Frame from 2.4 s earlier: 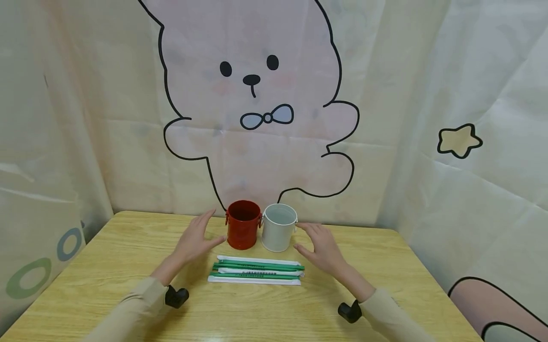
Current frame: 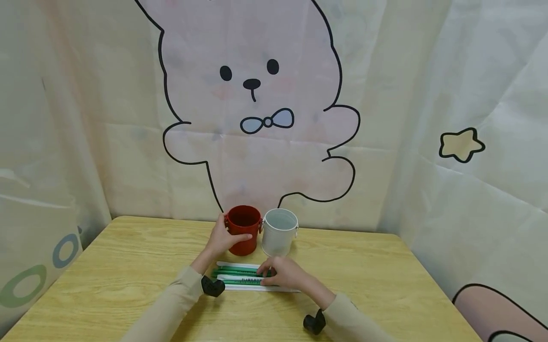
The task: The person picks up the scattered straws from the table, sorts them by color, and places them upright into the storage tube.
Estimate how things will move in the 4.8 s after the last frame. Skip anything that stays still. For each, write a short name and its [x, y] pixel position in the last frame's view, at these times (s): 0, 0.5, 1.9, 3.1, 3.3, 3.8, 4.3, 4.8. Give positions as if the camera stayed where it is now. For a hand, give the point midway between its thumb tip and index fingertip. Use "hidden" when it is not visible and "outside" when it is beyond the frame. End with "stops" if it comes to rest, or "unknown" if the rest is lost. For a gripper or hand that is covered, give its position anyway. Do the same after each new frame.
white wrapped straw with black print: [259, 278] [258, 279] [270, 251] [264, 199] [265, 190] [266, 189] [256, 204] [253, 209]
right hand: [261, 281] [262, 284] [277, 258] [267, 204] [268, 197] [266, 194] [257, 209] [255, 216]

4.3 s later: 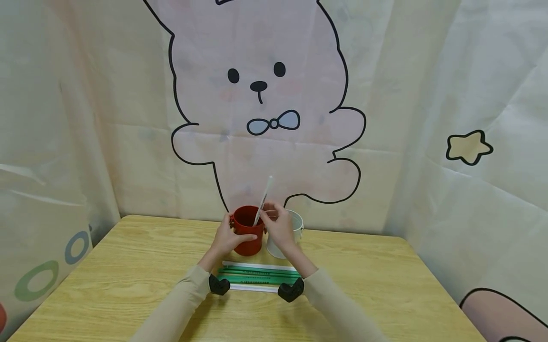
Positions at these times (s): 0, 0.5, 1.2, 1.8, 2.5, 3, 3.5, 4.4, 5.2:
white wrapped straw: [259, 288] [259, 288] [259, 288] [259, 288] [259, 288] [261, 292] [274, 281] [268, 227] [261, 202]
right hand: [263, 209] [261, 216] [265, 235] [264, 269] [264, 291] [267, 296] [278, 285] [272, 233] [262, 205]

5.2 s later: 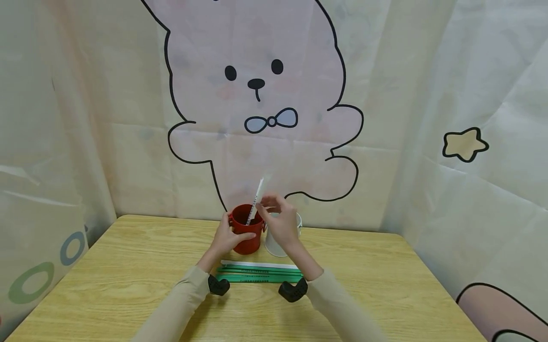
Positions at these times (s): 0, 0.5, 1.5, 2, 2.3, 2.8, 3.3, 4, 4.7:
white wrapped straw: [259, 200] [254, 205] [266, 213] stops
white wrapped straw: [261, 264] [261, 264] [261, 264] [261, 264] [261, 264] [265, 266] [266, 266] [275, 258] [270, 231]
right hand: [261, 204] [254, 213] [256, 239] [258, 263] [259, 267] [261, 268] [263, 268] [276, 263] [271, 232]

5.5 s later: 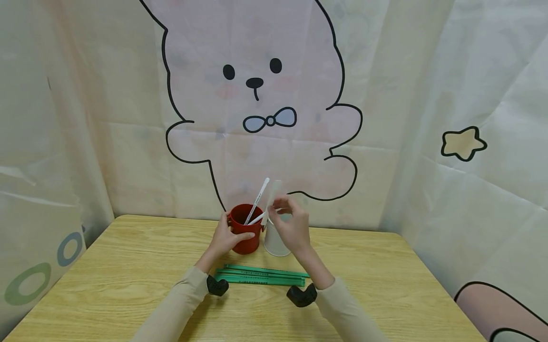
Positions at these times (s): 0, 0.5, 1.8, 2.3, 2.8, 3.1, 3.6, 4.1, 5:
right hand: [274, 206] [269, 205] [261, 214] [264, 216] [276, 217] [283, 220] [292, 222] [287, 224] [288, 226]

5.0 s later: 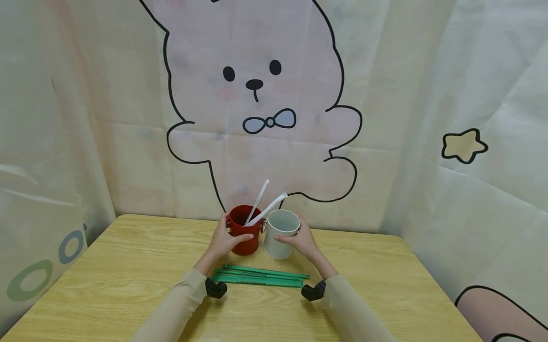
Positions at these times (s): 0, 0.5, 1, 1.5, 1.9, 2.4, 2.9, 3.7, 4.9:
green wrapped straw: [257, 280] [257, 280] [257, 280] [257, 280] [257, 280] [258, 281] [257, 281] [255, 272] [274, 238]
left hand: [246, 223] [244, 225] [238, 236] [254, 258] [266, 274] [264, 283] [263, 285] [259, 275] [282, 240]

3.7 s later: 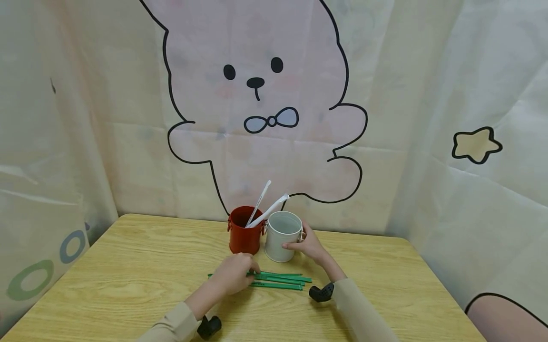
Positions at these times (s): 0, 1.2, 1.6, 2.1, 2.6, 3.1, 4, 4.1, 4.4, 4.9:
green wrapped straw: [255, 275] [275, 241] [281, 222] [287, 202] [295, 195] [295, 205] [301, 222] [304, 227] [302, 218] [300, 217]
left hand: [259, 278] [282, 243] [287, 222] [292, 203] [300, 198] [299, 208] [304, 225] [303, 225] [300, 226] [288, 232]

